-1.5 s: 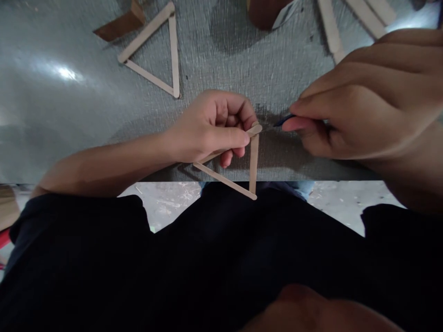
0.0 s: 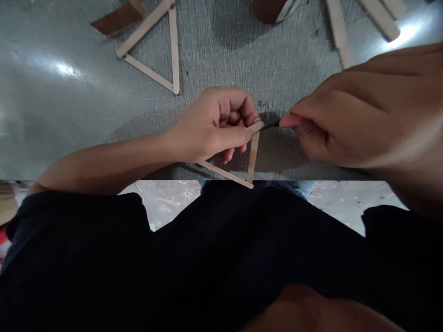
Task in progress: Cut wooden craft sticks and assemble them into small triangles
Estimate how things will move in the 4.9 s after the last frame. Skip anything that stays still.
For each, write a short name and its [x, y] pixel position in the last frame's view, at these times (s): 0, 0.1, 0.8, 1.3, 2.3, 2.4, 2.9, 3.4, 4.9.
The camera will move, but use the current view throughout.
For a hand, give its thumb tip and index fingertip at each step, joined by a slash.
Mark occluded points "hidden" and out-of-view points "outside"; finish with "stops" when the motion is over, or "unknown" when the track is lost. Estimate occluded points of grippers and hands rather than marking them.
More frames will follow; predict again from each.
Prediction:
craft stick triangle: [235, 158] [236, 157] [235, 146] [235, 152] stops
blue craft knife: hidden [274, 124] [272, 148] [284, 113] [278, 114] [278, 113] [278, 112] [278, 112] [285, 109]
left hand: [268, 136]/[253, 135] [266, 135]/[253, 135] [259, 120]/[248, 120] [273, 127]/[253, 126] [259, 132]/[251, 129] [259, 132]/[250, 130] [262, 130]/[248, 128] [275, 127]/[250, 128] [260, 131]/[251, 129]

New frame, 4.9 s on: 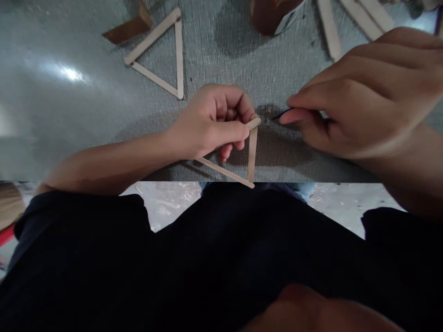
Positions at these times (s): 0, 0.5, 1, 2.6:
blue craft knife: [283, 113] [278, 118] [271, 124] [281, 115]
left hand: [260, 134]/[251, 132] [257, 135]/[251, 132] [252, 135]/[250, 133] [262, 126]/[249, 125]
right hand: [279, 120]/[290, 102] [276, 122]/[303, 115] [285, 126]/[294, 117] [290, 118]/[287, 106]

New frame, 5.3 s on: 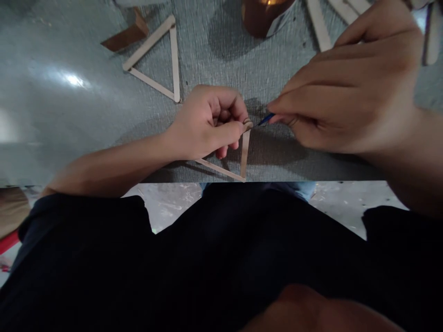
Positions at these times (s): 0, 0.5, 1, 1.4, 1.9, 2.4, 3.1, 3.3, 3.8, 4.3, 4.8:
craft stick triangle: [229, 154] [231, 151] [229, 108] [237, 97] [255, 146] [236, 151] [242, 146] [240, 148] [229, 172] [224, 178] [224, 178]
blue craft knife: hidden [291, 92] [310, 123] [324, 111] [325, 116] [288, 111] [286, 116] [293, 106] [270, 131] [265, 145] [265, 146]
left hand: [258, 127]/[242, 134] [256, 115]/[245, 126] [210, 52]/[212, 74] [213, 50]/[212, 66] [247, 124]/[259, 107] [263, 145]/[251, 137] [259, 130]/[247, 124] [258, 133]/[247, 131] [255, 152]/[249, 158] [261, 160]/[247, 168] [261, 164]/[250, 168]

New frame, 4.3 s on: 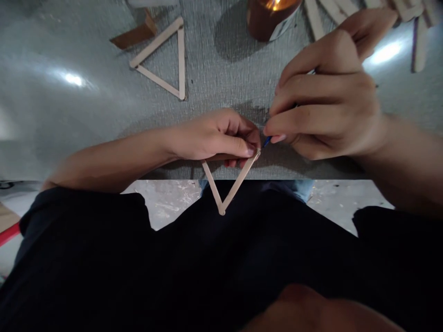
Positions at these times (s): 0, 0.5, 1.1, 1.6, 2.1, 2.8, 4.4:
craft stick triangle: [227, 173] [226, 173] [224, 173] [225, 172] [226, 173] [227, 172] [230, 162]
blue craft knife: [267, 141] [266, 142] [264, 146] [264, 144] [265, 147] [280, 134] [270, 142]
left hand: [263, 155]/[249, 164] [263, 159]/[252, 164] [258, 161]/[253, 166] [257, 157]/[254, 163] [253, 159]/[249, 165] [256, 154]/[249, 160] [259, 136]/[247, 144]
right hand: [272, 134]/[269, 130] [270, 136]/[268, 133] [273, 127]/[270, 134] [269, 132]/[268, 133] [273, 129]/[271, 134] [287, 124]/[285, 123] [272, 138]/[289, 129]

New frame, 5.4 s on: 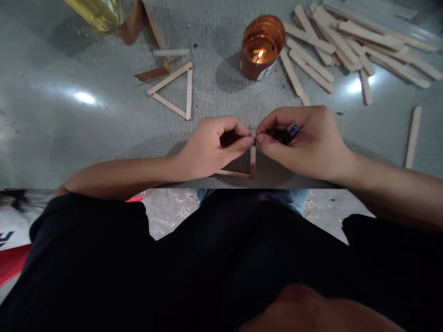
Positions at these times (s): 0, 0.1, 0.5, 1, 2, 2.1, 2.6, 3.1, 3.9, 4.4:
craft stick triangle: [239, 160] [239, 160] [239, 159] [233, 139] [264, 108] [265, 106] [233, 141] [234, 146] [237, 145] [232, 141]
blue craft knife: [292, 132] [287, 134] [279, 139] [298, 113] [326, 147] [317, 145] [279, 159] [272, 162] [268, 162] [267, 157]
left hand: [258, 144]/[250, 146] [257, 143]/[251, 145] [258, 137]/[251, 140] [237, 100]/[232, 113] [211, 132]/[215, 127] [204, 127]/[221, 116] [253, 158]/[244, 145] [243, 134]/[237, 140] [242, 139]/[233, 145] [228, 113]/[222, 124]
right hand: [257, 141]/[262, 144] [256, 142]/[261, 144] [259, 141]/[266, 141] [266, 118]/[268, 130] [292, 125]/[295, 106] [289, 124]/[292, 105] [266, 138]/[263, 130] [260, 141]/[263, 139] [256, 144]/[263, 141] [256, 138]/[255, 137]

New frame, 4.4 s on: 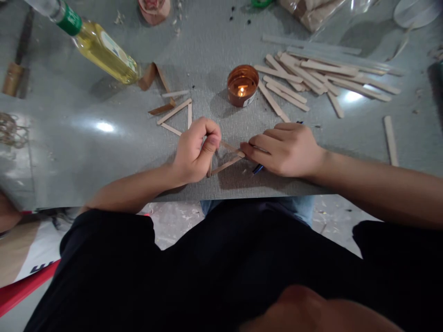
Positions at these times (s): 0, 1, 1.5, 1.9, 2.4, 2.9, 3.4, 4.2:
blue craft knife: [260, 168] [308, 87] [268, 127] [278, 123] [332, 92] [325, 104] [315, 114] [303, 122]
wooden craft stick: hidden [269, 61] [253, 118] [248, 127] [248, 134] [258, 150] [256, 142] [256, 143]
wooden craft stick: hidden hidden hidden [254, 129] [289, 115] [275, 123] [262, 141] [260, 141]
left hand: [217, 136]/[215, 143] [237, 144]/[243, 121] [266, 126]/[265, 119] [255, 119]/[258, 105] [258, 116]/[251, 113] [271, 141]/[261, 137] [266, 136]/[257, 133] [269, 137]/[257, 133]
right hand: [248, 152]/[248, 151] [280, 96]/[286, 101] [255, 139]/[259, 132] [256, 131]/[258, 129] [287, 117]/[307, 74] [277, 127]/[281, 105] [259, 134]/[268, 130] [258, 135]/[263, 132]

